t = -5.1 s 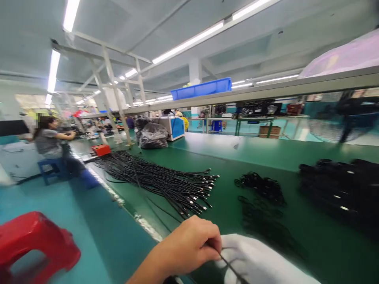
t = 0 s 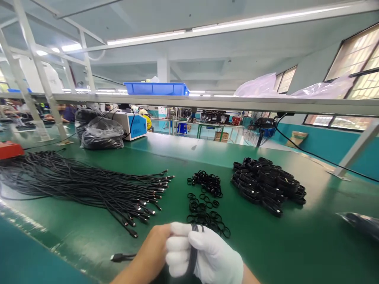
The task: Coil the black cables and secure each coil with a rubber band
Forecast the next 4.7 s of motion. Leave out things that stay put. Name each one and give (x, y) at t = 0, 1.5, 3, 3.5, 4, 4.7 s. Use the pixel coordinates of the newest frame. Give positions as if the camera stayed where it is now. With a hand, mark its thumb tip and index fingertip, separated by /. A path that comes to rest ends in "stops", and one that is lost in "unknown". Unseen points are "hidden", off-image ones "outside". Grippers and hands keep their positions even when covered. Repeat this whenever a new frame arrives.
black cable: (194, 248) (193, 260) (206, 269) (191, 266) (188, 249) (189, 243)
left hand: (178, 236)/(181, 247) (188, 244)/(184, 241) (193, 258)/(207, 254) (178, 249)/(192, 259) (180, 240)/(193, 244) (182, 241)/(183, 237)
right hand: (199, 240)/(185, 236) (190, 260)/(173, 277) unknown

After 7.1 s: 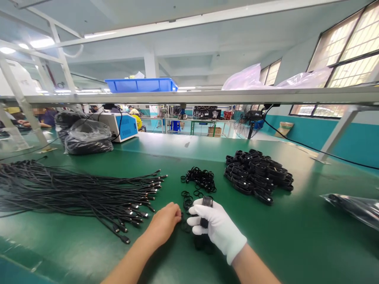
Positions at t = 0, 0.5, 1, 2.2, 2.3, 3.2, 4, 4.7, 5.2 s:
black cable: (205, 212) (194, 216) (194, 220) (194, 234) (192, 242) (185, 240) (180, 222) (178, 231) (175, 232)
black rubber band: (180, 219) (184, 220) (178, 233) (184, 252) (184, 250) (184, 233) (177, 237) (171, 240) hidden
left hand: (178, 218)/(180, 219) (183, 221)/(182, 229) (170, 241)/(175, 236) (176, 259)/(184, 268) unknown
right hand: (193, 205)/(196, 204) (191, 219)/(193, 217) (183, 237)/(178, 219) (186, 270)/(179, 235) (189, 281)/(181, 235) (187, 236)/(169, 229) (171, 248)/(173, 226) (173, 252)/(170, 228) (171, 255)/(165, 228)

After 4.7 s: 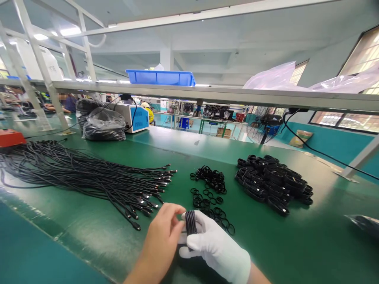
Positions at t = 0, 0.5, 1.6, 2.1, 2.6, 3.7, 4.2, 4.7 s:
black cable: (191, 226) (188, 226) (201, 209) (257, 180) (264, 182) hidden hidden hidden
black cable: hidden hidden hidden hidden hidden (109, 189) (114, 202) (197, 226)
left hand: (181, 220)/(187, 220) (179, 219)/(189, 219) (175, 198)/(175, 199) (180, 209)/(179, 209) unknown
right hand: (187, 245)/(183, 221) (186, 248)/(178, 221) (198, 218)/(201, 195) (259, 178)/(263, 175) (266, 174)/(268, 171) unknown

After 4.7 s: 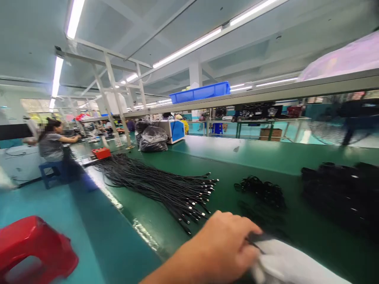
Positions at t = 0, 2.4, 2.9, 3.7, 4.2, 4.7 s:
black cable: (256, 238) (287, 245) (269, 247) (272, 253) (262, 246) (251, 256)
right hand: (250, 252)/(248, 267) (288, 198)/(275, 193) (281, 264)/(238, 242) (283, 261)/(244, 241) (258, 236)/(242, 229) unknown

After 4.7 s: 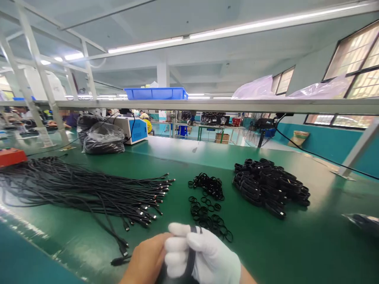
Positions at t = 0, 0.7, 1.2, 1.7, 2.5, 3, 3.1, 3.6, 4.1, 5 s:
black cable: (192, 251) (180, 270) (186, 264) (195, 252) (200, 261) (204, 268) (200, 264) (189, 255) (188, 240) (181, 255)
left hand: (170, 244)/(176, 252) (173, 256)/(170, 253) (177, 244)/(179, 251) (188, 241)/(187, 241) unknown

